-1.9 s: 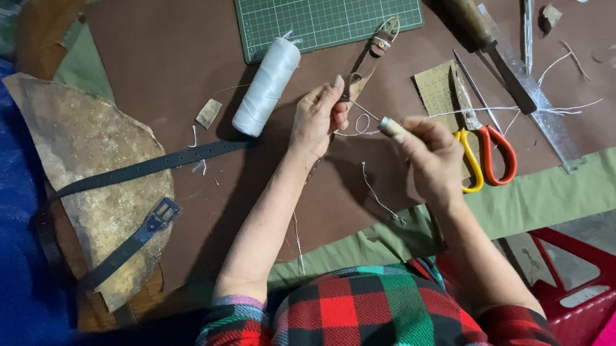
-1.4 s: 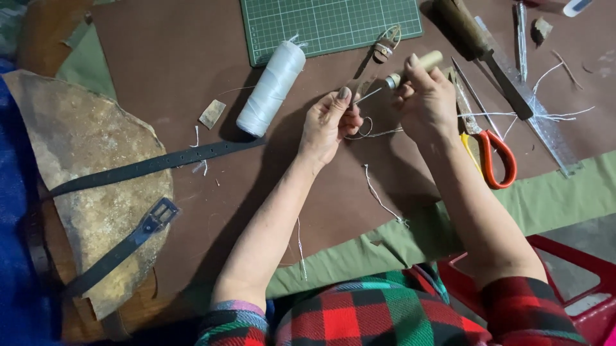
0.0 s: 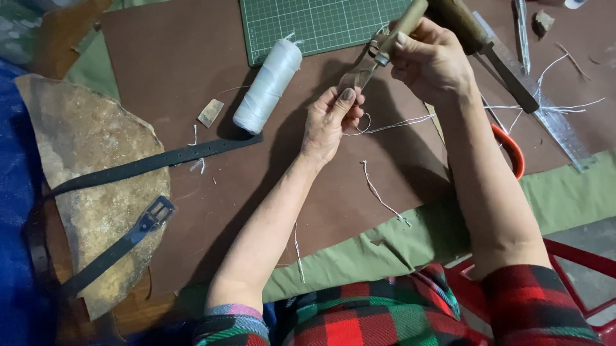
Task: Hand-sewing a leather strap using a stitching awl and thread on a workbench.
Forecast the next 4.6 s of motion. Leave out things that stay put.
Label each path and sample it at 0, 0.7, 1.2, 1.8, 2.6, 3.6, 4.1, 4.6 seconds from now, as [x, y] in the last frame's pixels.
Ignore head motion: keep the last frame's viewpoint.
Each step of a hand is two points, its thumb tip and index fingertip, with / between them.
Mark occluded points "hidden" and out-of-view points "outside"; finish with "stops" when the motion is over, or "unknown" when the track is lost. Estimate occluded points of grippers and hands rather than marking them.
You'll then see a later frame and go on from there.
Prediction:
wooden-handled stitching awl: [391, 44] [392, 57] [394, 50] [391, 56] [395, 51] [377, 73] [364, 94] [390, 64]
brown stitched leather strap: [350, 85] [353, 83] [349, 84] [350, 84] [349, 94] [342, 108] [333, 118] [335, 116]
left hand: [351, 93]/[357, 93] [360, 92]/[361, 99] [347, 91]/[352, 90] [352, 94]/[361, 92] [348, 92]/[344, 99] [324, 90]/[322, 87] [304, 81]/[312, 89] [326, 85]/[327, 87]
right hand: [395, 40]/[394, 32] [396, 38]/[391, 36] [395, 45]/[395, 40] [394, 34]/[393, 43] [396, 37]/[404, 40] [374, 77]/[373, 65] [362, 111]/[366, 92] [396, 43]/[407, 53]

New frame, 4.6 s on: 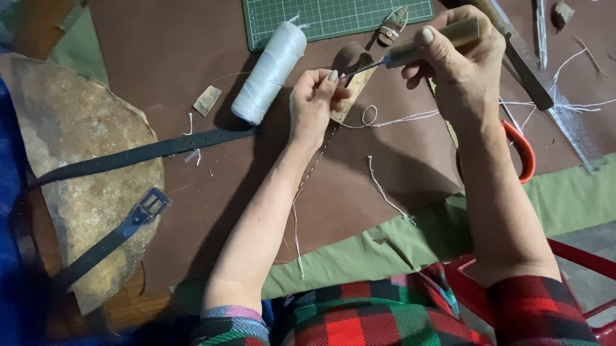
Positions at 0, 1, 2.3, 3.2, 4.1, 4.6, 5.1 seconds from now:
wooden-handled stitching awl: [409, 54] [422, 58] [429, 67] [432, 59] [413, 61] [410, 62] [422, 59]
brown stitched leather strap: [342, 108] [347, 102] [359, 93] [359, 90] [357, 90] [357, 90] [359, 86]
left hand: [333, 74]/[334, 76] [343, 84]/[354, 79] [350, 97]/[368, 81] [348, 95]/[366, 78] [345, 96]/[363, 76] [344, 94]/[361, 75] [354, 92]/[358, 63]
right hand: [419, 30]/[429, 41] [401, 38]/[435, 42] [406, 50]/[435, 51] [415, 49]/[441, 42] [392, 45]/[421, 47] [388, 53]/[418, 49] [408, 58]/[428, 45]

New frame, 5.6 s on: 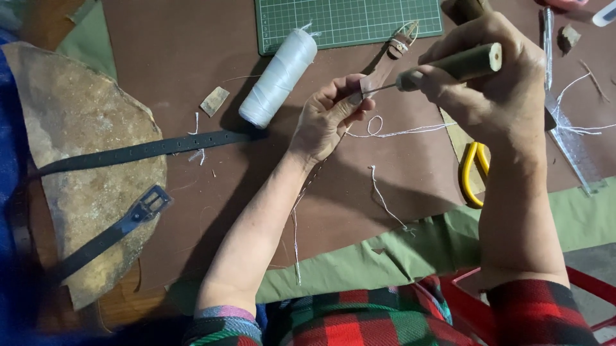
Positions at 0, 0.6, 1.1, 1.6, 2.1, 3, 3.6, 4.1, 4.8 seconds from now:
wooden-handled stitching awl: [433, 72] [419, 88] [421, 80] [415, 84] [423, 61] [419, 61] [374, 99] [357, 109] [359, 106]
brown stitched leather strap: [365, 92] [359, 94] [360, 96] [359, 100] [365, 97] [351, 115] [334, 138] stops
left hand: [358, 98]/[365, 82] [351, 92]/[355, 81] [352, 95]/[356, 83] [351, 95]/[353, 85] [356, 103]/[357, 89] [342, 87]/[355, 80] [343, 121]/[341, 119] [332, 128]/[333, 126] [329, 129]/[332, 130]
right hand: [423, 75]/[440, 58] [409, 105]/[423, 79] [408, 93]/[426, 68] [402, 101]/[415, 77] [398, 62]/[414, 58] [409, 71]/[417, 49] [364, 115]/[379, 69] [352, 125]/[357, 90] [356, 121]/[359, 90]

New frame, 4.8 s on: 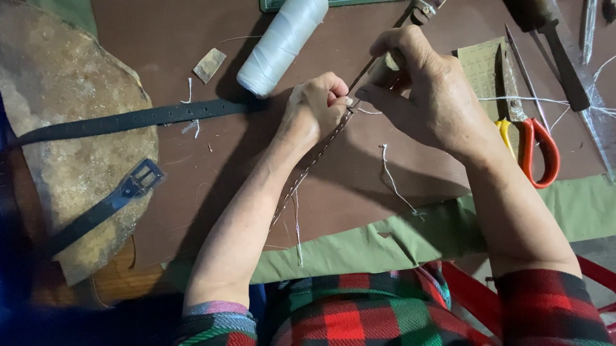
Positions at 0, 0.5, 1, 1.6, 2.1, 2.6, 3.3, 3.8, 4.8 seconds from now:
left hand: [338, 102]/[341, 103] [343, 100]/[341, 104] [339, 102]/[340, 104] [339, 101]/[338, 103] [339, 104]/[340, 103] [329, 107]/[342, 100] [335, 105]/[345, 98] [380, 103]/[376, 67] [374, 96]/[381, 76]
right hand: [373, 95]/[380, 57] [368, 90]/[389, 51] [373, 88]/[391, 51] [371, 89]/[391, 55] [369, 90]/[388, 53] [368, 92]/[385, 63] [371, 98]/[385, 70] [367, 102]/[384, 71] [537, 27]/[565, 9]

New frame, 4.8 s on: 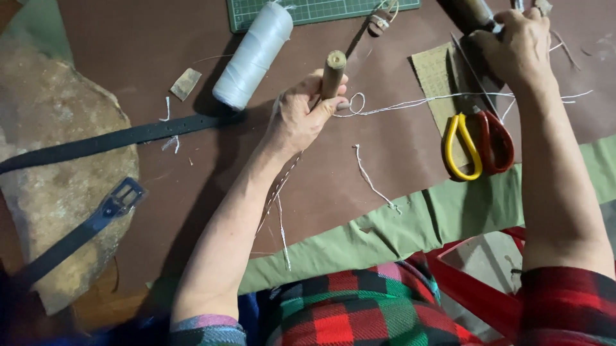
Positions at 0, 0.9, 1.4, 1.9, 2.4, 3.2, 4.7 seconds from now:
wooden-handled stitching awl: [331, 81] [333, 85] [336, 86] [335, 87] [337, 90] [333, 84] [350, 75]
brown stitched leather strap: [320, 110] [320, 112] [320, 111] [319, 110] [320, 111] [317, 110] [313, 129]
chisel with thick wooden handle: [493, 34] [459, 14] [448, 26] [375, 58] [415, 35] [466, 22] [463, 41]
left hand: [340, 99]/[344, 81] [347, 106]/[342, 86] [348, 107]/[344, 90] [346, 106]/[343, 90] [348, 108]/[346, 92] [343, 103]/[340, 87] [327, 116]/[325, 106]
right hand: [478, 34]/[499, 18] [447, 21]/[462, 24] [439, 47]/[435, 25] [416, 70]/[380, 42] [425, 65]/[416, 30] [462, 30]/[478, 21] [340, 57]/[371, 51]

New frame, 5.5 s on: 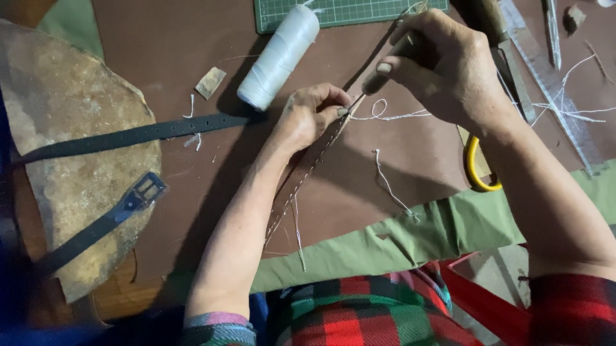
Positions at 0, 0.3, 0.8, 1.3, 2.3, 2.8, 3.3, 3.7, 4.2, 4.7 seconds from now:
wooden-handled stitching awl: [379, 75] [380, 71] [375, 72] [371, 75] [403, 83] [398, 66] stops
long doubled white thread: [422, 113] [422, 113] [422, 113] [422, 113] [464, 106] stops
left hand: [340, 111]/[348, 106] [337, 109]/[347, 106] [334, 111]/[347, 107] [336, 110]/[340, 89] [338, 110]/[344, 88] [330, 122]/[334, 104] [334, 116]/[336, 108] [333, 110]/[334, 109] [334, 104]/[335, 106] [341, 106]/[341, 106]
right hand: [378, 63]/[397, 50] [394, 63]/[394, 34] [400, 59]/[387, 27] [381, 62]/[373, 43] [354, 104]/[357, 100] [352, 103]/[357, 103] [355, 106]/[358, 103] [354, 106]/[357, 103] stops

